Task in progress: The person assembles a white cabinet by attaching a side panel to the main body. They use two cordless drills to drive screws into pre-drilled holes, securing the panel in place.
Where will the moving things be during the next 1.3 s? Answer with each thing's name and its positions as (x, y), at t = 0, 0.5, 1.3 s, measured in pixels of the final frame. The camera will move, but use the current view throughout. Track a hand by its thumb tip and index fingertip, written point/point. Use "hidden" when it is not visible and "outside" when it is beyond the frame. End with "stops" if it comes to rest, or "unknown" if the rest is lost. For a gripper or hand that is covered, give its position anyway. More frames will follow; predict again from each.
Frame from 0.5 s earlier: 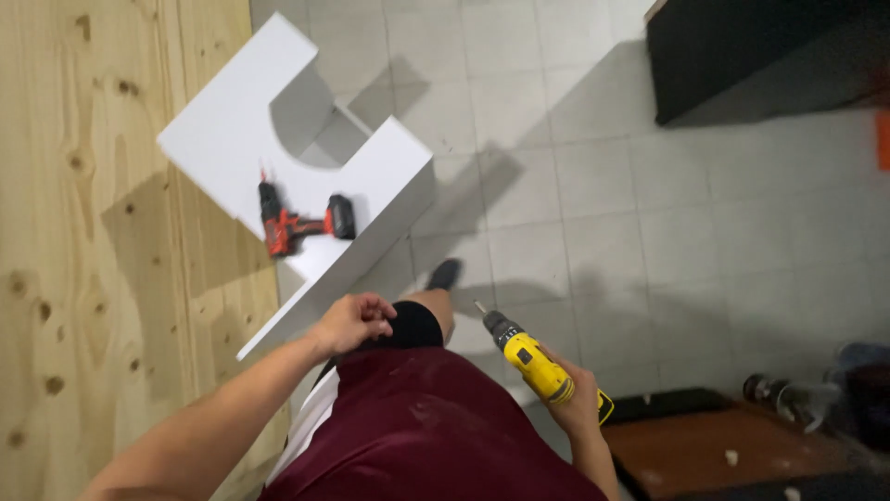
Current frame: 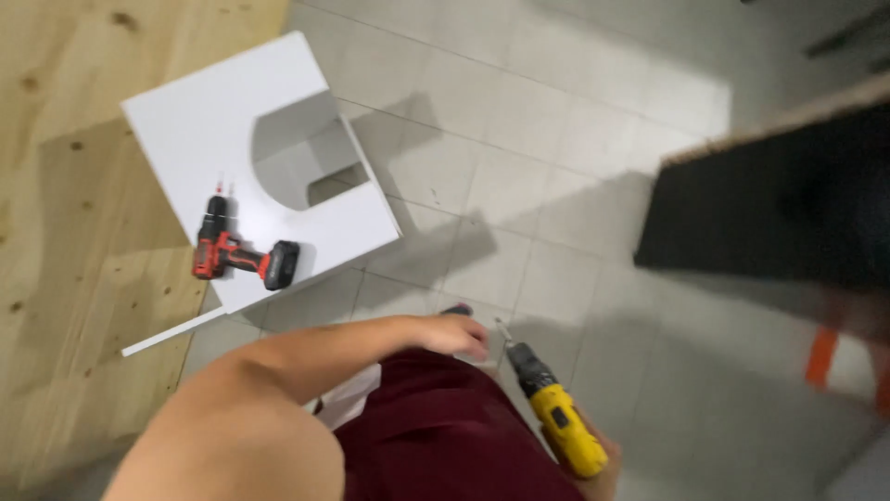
yellow cordless drill: (558, 415) (591, 123) outside
left hand: (478, 353)/(476, 354) (587, 163)/(566, 134) outside
right hand: (538, 432)/(564, 399) (593, 146)/(597, 104) outside

